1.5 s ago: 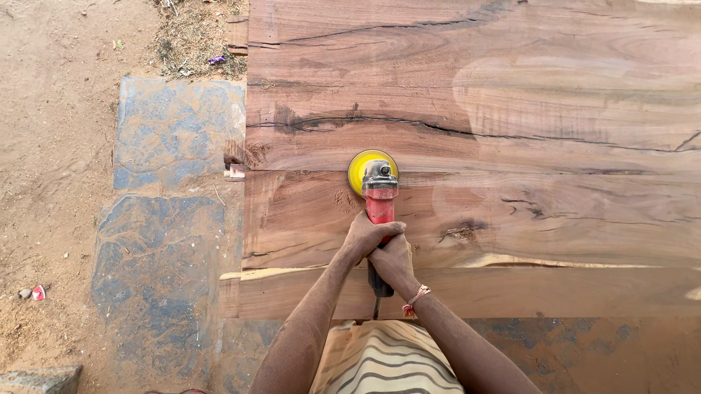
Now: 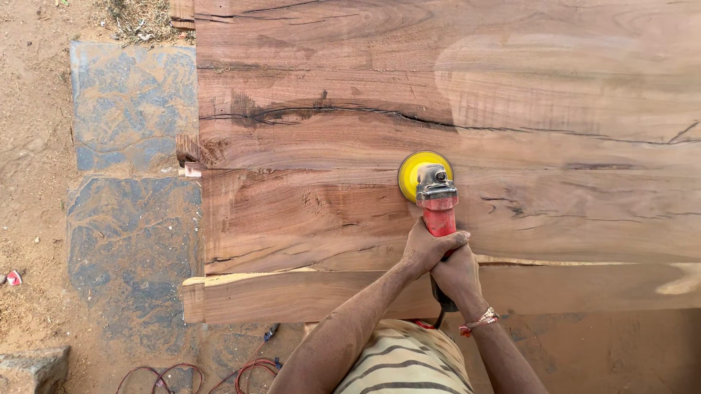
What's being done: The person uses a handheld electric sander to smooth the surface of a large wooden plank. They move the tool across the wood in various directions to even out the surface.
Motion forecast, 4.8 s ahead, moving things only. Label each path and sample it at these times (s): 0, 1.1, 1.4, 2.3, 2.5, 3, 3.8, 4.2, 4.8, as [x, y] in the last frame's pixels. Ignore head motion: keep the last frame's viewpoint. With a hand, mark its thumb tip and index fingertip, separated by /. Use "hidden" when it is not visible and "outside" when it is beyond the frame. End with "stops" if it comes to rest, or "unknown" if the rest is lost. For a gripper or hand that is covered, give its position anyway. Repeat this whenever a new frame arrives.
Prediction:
red electric sander with yellow disc: [437, 208] [394, 191] [420, 199] [302, 212] [407, 213] [523, 228] [283, 218] [361, 228] [434, 224]
left hand: [466, 236]/[449, 230] [423, 213]/[412, 214] [447, 225]/[435, 224] [343, 225]/[340, 232] [437, 238]/[421, 232] [547, 266]/[519, 256] [316, 232]/[313, 239] [386, 254]/[371, 244] [454, 264]/[430, 244]
right hand: [427, 252]/[441, 243] [392, 241]/[407, 229] [411, 245]/[426, 235] [334, 261]/[342, 246] [404, 263]/[417, 249] [498, 266]/[507, 264] [306, 268]/[318, 251] [364, 276]/[376, 264] [413, 271]/[429, 262]

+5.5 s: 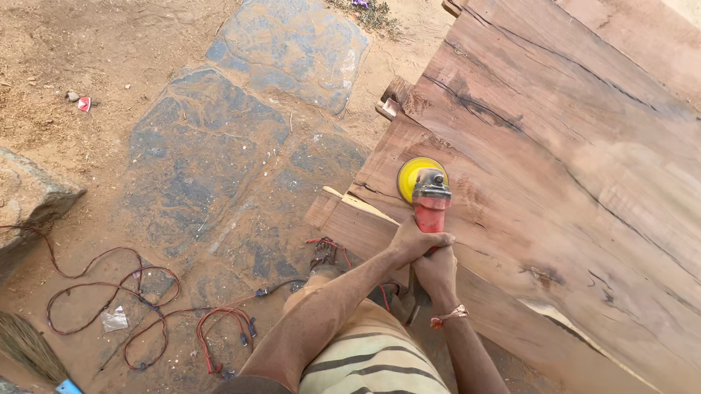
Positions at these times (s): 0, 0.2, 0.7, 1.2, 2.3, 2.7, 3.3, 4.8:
red electric sander with yellow disc: [430, 207] [427, 208] [447, 162] [470, 169] [465, 218] [441, 196] [405, 199] [410, 217]
left hand: [451, 239]/[438, 234] [448, 240]/[428, 231] [482, 176]/[468, 179] [493, 200]/[469, 199] [477, 257]/[453, 245] [464, 228]/[451, 228] [432, 224]/[417, 223] [439, 242]/[423, 239]
right hand: [411, 248]/[425, 244] [408, 255]/[422, 247] [456, 205]/[465, 200] [451, 212]/[463, 210] [433, 257]/[443, 255] [426, 242]/[437, 242] [401, 243]/[417, 237] [406, 262]/[421, 252]

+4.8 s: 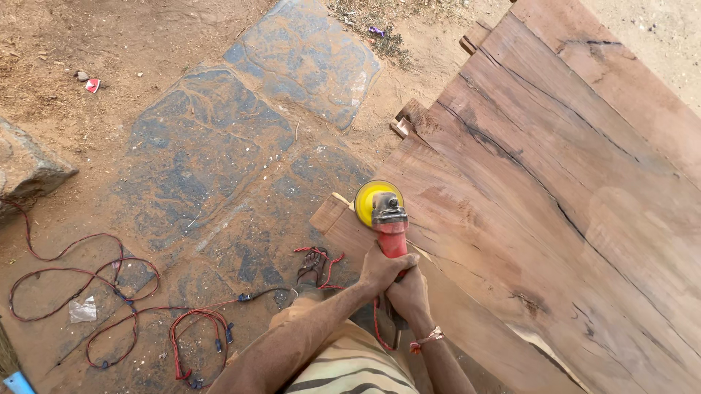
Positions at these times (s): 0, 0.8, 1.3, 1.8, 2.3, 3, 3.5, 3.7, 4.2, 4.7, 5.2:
red electric sander with yellow disc: [390, 230] [441, 298] [373, 279] [373, 287] [435, 337] [324, 281] [425, 356] [449, 374] [409, 342] [410, 338] [460, 373]
left hand: [417, 256]/[401, 251] [449, 341]/[435, 325] [384, 319]/[373, 305] [384, 327]/[373, 311] [439, 384]/[423, 356] [352, 317]/[339, 317] outside/[420, 374] outside/[440, 389] [420, 386]/[405, 356] [425, 382]/[409, 360] outside/[451, 392]
right hand: [385, 273]/[398, 264] [407, 328]/[420, 332] [338, 321]/[364, 309] [336, 330]/[361, 324] [395, 362]/[407, 368] [315, 339]/[329, 324] [389, 386]/[402, 388] outside [375, 382]/[388, 377] [378, 377]/[394, 373] outside

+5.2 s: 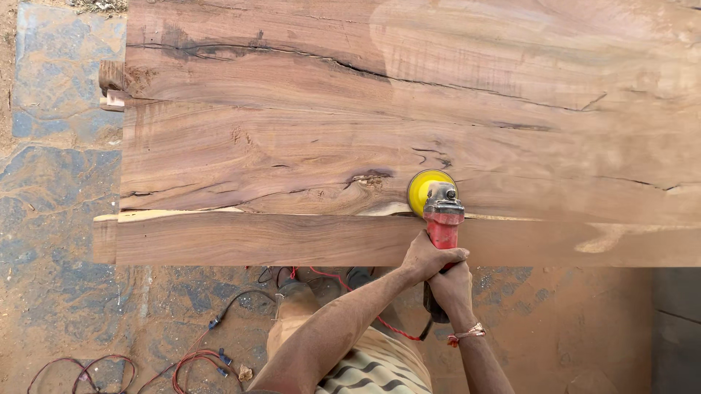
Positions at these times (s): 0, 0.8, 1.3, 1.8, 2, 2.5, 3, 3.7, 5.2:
red electric sander with yellow disc: [442, 223] [309, 237] [486, 242] [319, 234] [244, 241] [442, 248] [371, 215] [298, 185] [229, 139]
left hand: [464, 254]/[444, 244] [345, 250]/[341, 256] [500, 282]/[474, 268] [350, 252]/[341, 248] [280, 249]/[280, 252] [462, 280]/[432, 262] [396, 241]/[379, 228] [308, 213]/[296, 202] [244, 155]/[245, 158]
right hand: [425, 265]/[440, 262] [336, 284]/[344, 269] [457, 276]/[465, 275] [327, 287]/[341, 267] [279, 289]/[283, 268] [427, 288]/[436, 284] [371, 261]/[386, 249] [283, 233]/[308, 223] [232, 191]/[257, 182]

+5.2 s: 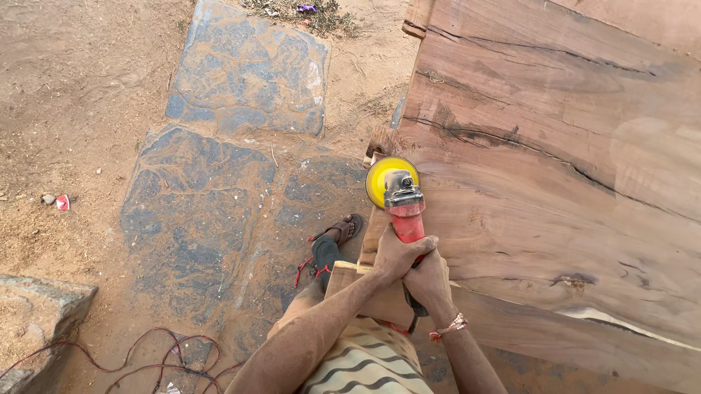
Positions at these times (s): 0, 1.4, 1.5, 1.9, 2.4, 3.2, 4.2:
red electric sander with yellow disc: [405, 211] [497, 243] [463, 241] [470, 222] [413, 203] [396, 178] [500, 245]
left hand: [433, 239]/[417, 232] [508, 285]/[482, 269] [480, 279]/[454, 262] [494, 260]/[475, 252] [446, 228]/[431, 225] [428, 196]/[415, 201] [513, 288]/[483, 272]
right hand: [398, 259]/[415, 251] [461, 275]/[470, 275] [438, 282]/[450, 278] [448, 263]/[462, 263] [416, 252]/[430, 240] [403, 227]/[415, 218] [463, 281]/[473, 277]

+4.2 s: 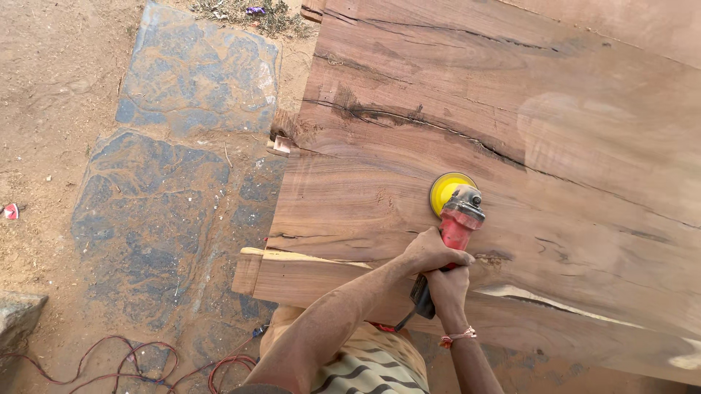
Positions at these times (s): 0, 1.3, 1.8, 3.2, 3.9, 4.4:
red electric sander with yellow disc: [458, 223] [358, 209] [498, 229] [404, 146] [445, 163] [466, 200]
left hand: [469, 262]/[444, 251] [398, 234]/[387, 238] [521, 264]/[494, 251] [432, 170]/[417, 172] [471, 188]/[454, 187] [475, 204]/[459, 198]
right hand: [423, 259]/[434, 257] [372, 265]/[379, 253] [473, 267]/[483, 267] [395, 194]/[408, 188] [432, 206]/[447, 202] [449, 192]/[456, 193]

